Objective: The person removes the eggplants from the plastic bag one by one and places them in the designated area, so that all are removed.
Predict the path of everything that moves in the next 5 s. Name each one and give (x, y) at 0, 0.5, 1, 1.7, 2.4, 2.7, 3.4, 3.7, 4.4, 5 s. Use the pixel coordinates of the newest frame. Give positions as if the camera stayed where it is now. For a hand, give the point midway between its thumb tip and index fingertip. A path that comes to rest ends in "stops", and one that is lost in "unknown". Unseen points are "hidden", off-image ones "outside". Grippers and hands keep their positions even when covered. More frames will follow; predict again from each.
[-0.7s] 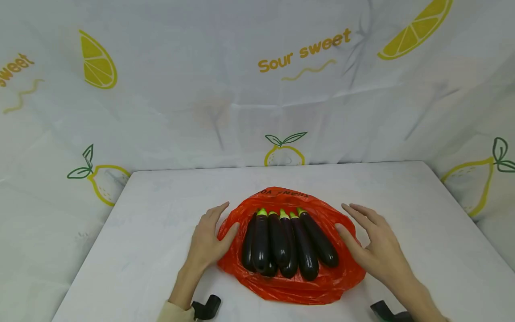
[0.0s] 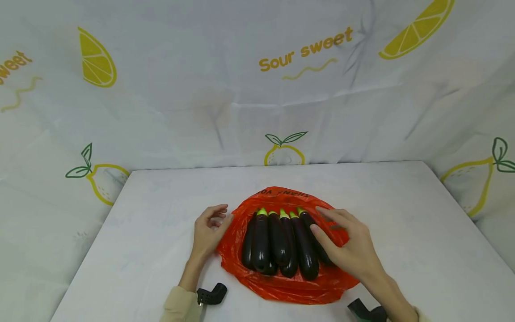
dark purple eggplant with green stem: (278, 240) (278, 240) (278, 240) (280, 239) (284, 231) (289, 230) (325, 204) (344, 197) (369, 196) (366, 207)
right hand: (322, 220) (301, 223) (286, 230) (283, 237) (293, 233) (299, 231) (337, 209) (357, 202) (382, 200) (378, 210)

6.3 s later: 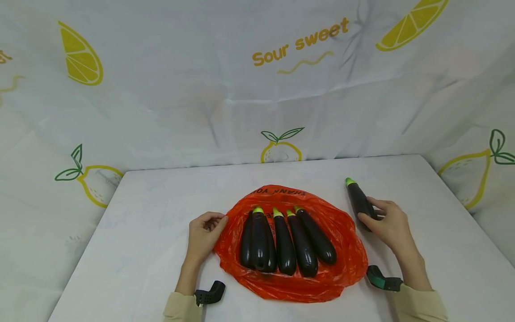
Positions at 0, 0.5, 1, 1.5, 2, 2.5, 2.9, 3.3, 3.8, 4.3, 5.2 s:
right hand: (371, 209) (369, 209) (368, 205) (366, 195) (353, 201) (318, 217) (288, 231) (263, 247) (254, 252) (258, 240) (257, 241)

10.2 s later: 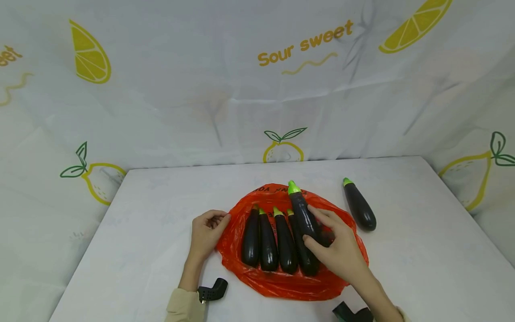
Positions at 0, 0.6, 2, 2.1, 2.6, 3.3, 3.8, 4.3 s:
dark purple eggplant with green stem: (305, 216) (324, 207) (350, 200) (350, 200) (353, 201) (370, 204) (382, 200) (381, 202)
right hand: (312, 223) (332, 212) (359, 203) (360, 204) (362, 205) (378, 209) (392, 205) (391, 206)

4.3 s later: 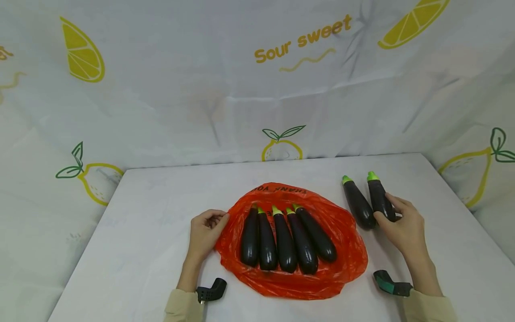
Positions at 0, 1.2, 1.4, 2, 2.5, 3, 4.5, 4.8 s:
right hand: (391, 204) (389, 206) (389, 203) (385, 196) (378, 195) (365, 199) (339, 210) (332, 213)

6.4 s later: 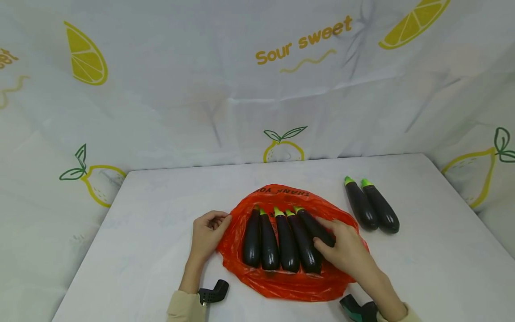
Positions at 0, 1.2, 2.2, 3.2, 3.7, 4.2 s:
dark purple eggplant with green stem: (317, 230) (332, 214) (356, 199) (350, 204) (344, 210) (344, 209)
right hand: (320, 231) (340, 221) (368, 207) (360, 212) (354, 217) (358, 217)

